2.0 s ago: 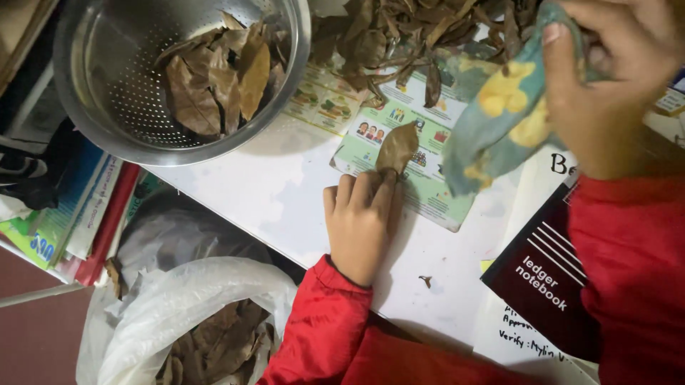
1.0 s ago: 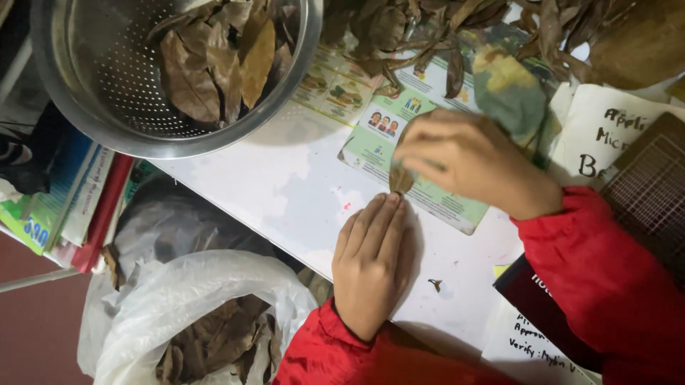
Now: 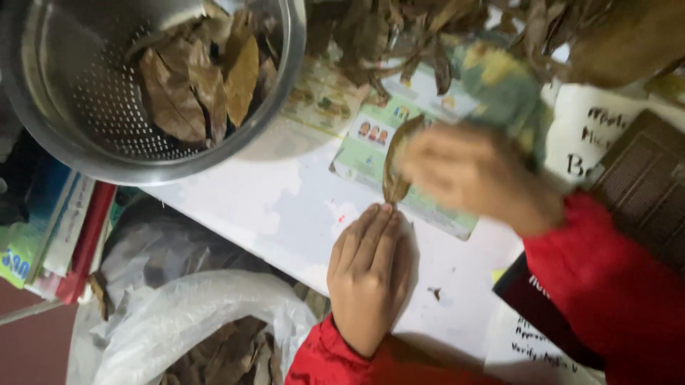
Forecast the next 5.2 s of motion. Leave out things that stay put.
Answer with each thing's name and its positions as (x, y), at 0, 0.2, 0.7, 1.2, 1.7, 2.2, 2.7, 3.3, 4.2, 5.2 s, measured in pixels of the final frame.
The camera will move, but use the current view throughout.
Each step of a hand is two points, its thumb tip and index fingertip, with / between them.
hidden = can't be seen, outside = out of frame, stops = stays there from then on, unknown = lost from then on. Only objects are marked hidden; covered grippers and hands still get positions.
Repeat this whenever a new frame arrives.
green and yellow cloth: (501, 94) (490, 117) (497, 115) (511, 94) (514, 95) (503, 110) (508, 103) (507, 102) (512, 105) (514, 110)
tan dried leaf: (398, 158) (401, 145) (409, 146) (401, 169) (399, 157) (389, 148) (393, 150) (388, 170) (197, 59) (212, 82)
left hand: (401, 236)/(400, 216) (402, 235)/(397, 213) (404, 238)/(401, 213) (407, 238)/(404, 216) (408, 240)/(407, 216) (416, 232)/(407, 218) (397, 194)/(393, 215) (394, 207)/(387, 197) (191, 105)/(164, 88) outside
right hand: (406, 164)/(404, 162) (395, 199)/(384, 195) (396, 197)/(398, 198) (406, 156)/(406, 156) (400, 153)/(400, 155) (400, 159)/(416, 173) (406, 122)/(412, 122) (404, 128)/(410, 124) (447, 169)/(471, 173) (449, 179)/(451, 169)

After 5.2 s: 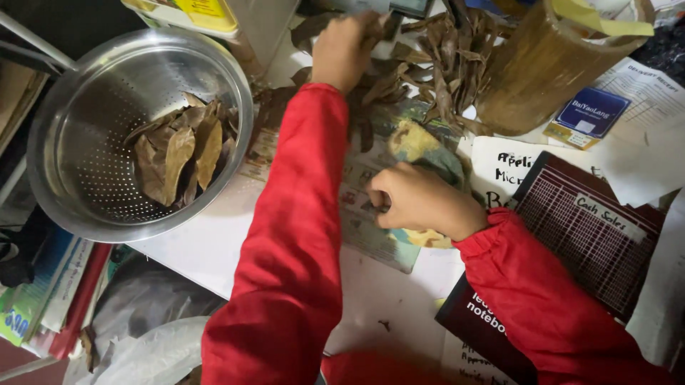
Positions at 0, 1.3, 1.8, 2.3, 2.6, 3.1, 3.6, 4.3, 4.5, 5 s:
green and yellow cloth: (426, 158) (431, 160) (431, 153) (431, 156) (433, 146) (425, 148) (432, 148) (418, 148) (419, 156) (426, 162)
glossy brown dried leaf: hidden hidden (353, 159) (345, 193) (348, 202) (346, 206) (353, 206) (348, 215) (348, 214) (346, 208)
left hand: (367, 41)/(378, 26) (344, 26)/(361, 13) (352, 165)/(346, 168) (355, 227)/(346, 219) (351, 234)/(338, 219) (350, 234)/(331, 217) (354, 232)/(348, 237) (354, 239)/(346, 237) (349, 238)/(342, 235) (364, 248)/(338, 173)
right hand: (384, 218)/(385, 210) (380, 222)/(387, 207) (392, 202)/(393, 201) (355, 214)/(343, 205) (351, 182)/(351, 188) (345, 185)/(342, 186) (354, 181)/(347, 183) (357, 196)/(349, 206) (349, 201)/(344, 208) (361, 230)/(350, 232)

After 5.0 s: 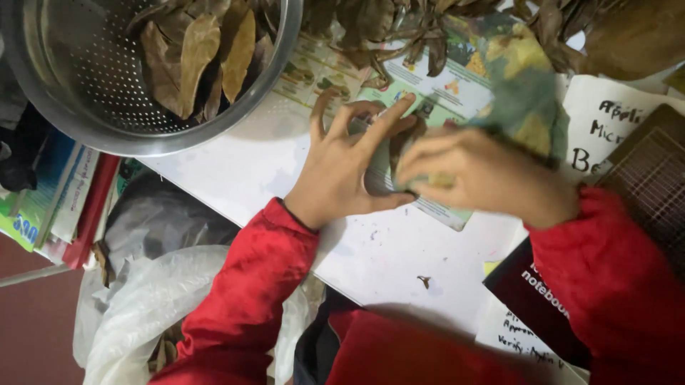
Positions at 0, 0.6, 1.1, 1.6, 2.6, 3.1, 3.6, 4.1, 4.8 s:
green and yellow cloth: (522, 102) (507, 107) (514, 101) (517, 97) (525, 97) (498, 146) (511, 112) (525, 93) (528, 88)
glossy brown dried leaf: (405, 150) (404, 144) (407, 154) (411, 127) (425, 191) (436, 164) (408, 147) (407, 135) (418, 121)
left hand: (415, 200)/(405, 103) (417, 210)/(394, 94) (421, 211)/(406, 111) (423, 211)/(409, 112) (436, 205)/(421, 204) (390, 181)/(398, 181) (388, 178)/(391, 175) (406, 204)/(392, 171) (409, 201)/(405, 173)
right hand: (416, 179)/(401, 180) (413, 189)/(403, 192) (424, 167)/(413, 156) (428, 152)/(418, 143) (425, 171)/(416, 171) (495, 70)/(498, 59) (453, 121)/(439, 130) (420, 143)/(408, 137) (415, 150)/(403, 148)

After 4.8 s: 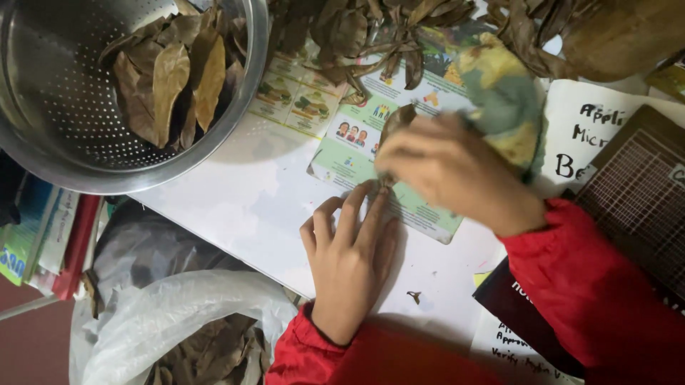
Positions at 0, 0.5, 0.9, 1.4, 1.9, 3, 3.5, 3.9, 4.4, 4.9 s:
green and yellow cloth: (501, 98) (504, 94) (493, 101) (505, 92) (502, 86) (507, 81) (497, 102) (499, 101) (526, 81) (506, 80)
glossy brown dried leaf: (394, 137) (390, 141) (400, 134) (398, 151) (395, 139) (395, 154) (407, 138) (402, 135) (400, 142) (399, 147)
left hand: (391, 218)/(384, 191) (391, 217)/(385, 190) (388, 218)/(384, 194) (387, 218)/(385, 189) (392, 221)/(388, 190) (393, 218)/(391, 189) (391, 217)/(392, 190) (394, 218)/(393, 189) (391, 214)/(396, 188) (396, 207)/(386, 204)
right hand: (394, 166)/(382, 165) (394, 153)/(383, 159) (394, 187)/(374, 181) (415, 157)/(399, 148) (401, 159)/(386, 151) (411, 131)/(397, 129) (400, 188)/(390, 182) (404, 168)/(387, 165) (411, 132)/(403, 148) (416, 152)/(392, 154)

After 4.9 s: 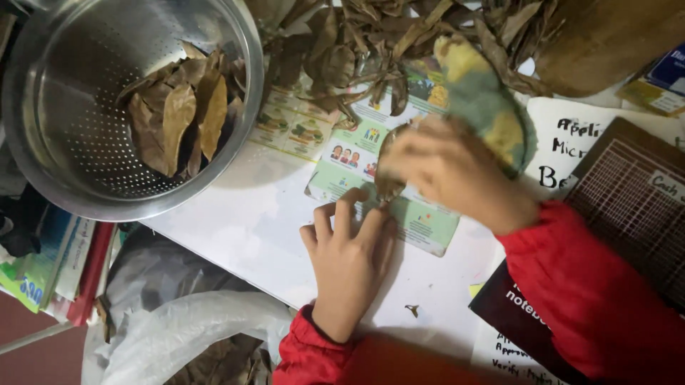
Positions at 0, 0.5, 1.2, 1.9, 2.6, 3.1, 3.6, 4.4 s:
green and yellow cloth: (482, 102) (482, 99) (481, 93) (484, 95) (510, 108) (510, 105) (513, 113) (496, 120)
glossy brown dried leaf: (391, 166) (388, 170) (393, 191) (387, 208) (140, 92) (150, 131) stops
dark brown dried leaf: hidden hidden hidden hidden hidden hidden (380, 19) (379, 164)
left hand: (389, 222)/(379, 220) (389, 223)/(375, 219) (370, 225)/(371, 232) (366, 232)/(372, 206) (119, 125)/(94, 93) outside (377, 35)/outside (360, 179)/(367, 177)
right hand: (406, 170)/(383, 173) (395, 165)/(392, 167) (420, 124)/(412, 118) (417, 127)/(413, 119) (439, 139)/(458, 120) (439, 141)/(460, 117) (431, 143)/(457, 119) (418, 165)/(399, 163)

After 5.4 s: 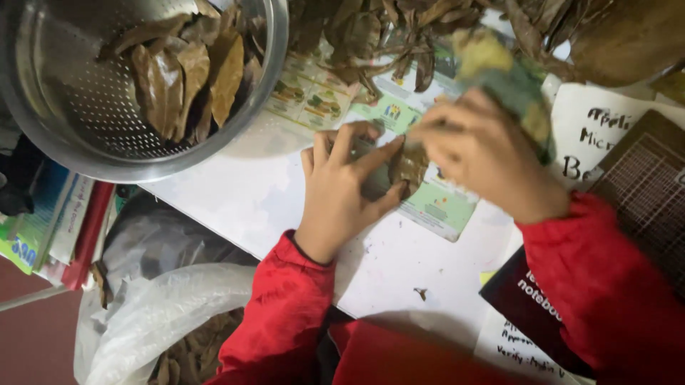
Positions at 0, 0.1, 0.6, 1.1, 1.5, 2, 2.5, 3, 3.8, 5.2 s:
green and yellow cloth: (505, 91) (502, 96) (514, 75) (511, 67) (512, 68) (498, 91) (496, 96) (504, 89) (512, 90) (506, 115)
dark brown dried leaf: (408, 166) (403, 170) (415, 164) (417, 150) (426, 156) (411, 176) (402, 177) (407, 171) (407, 164) (407, 194)
left hand: (405, 187)/(400, 142) (404, 183)/(402, 139) (414, 183)/(415, 166) (405, 186)/(409, 170) (418, 188)/(403, 145) (413, 207)/(398, 193) (424, 236)/(404, 190) (421, 231)/(404, 190) (421, 220)/(407, 182) (393, 190)/(389, 193)
right hand: (428, 146)/(414, 135) (409, 167)/(414, 164) (439, 135)/(432, 127) (471, 94)/(453, 85) (472, 98)/(466, 89) (449, 145)/(441, 156) (432, 152)/(418, 145) (448, 131)/(441, 130) (450, 141)/(436, 123) (420, 174)/(409, 177)

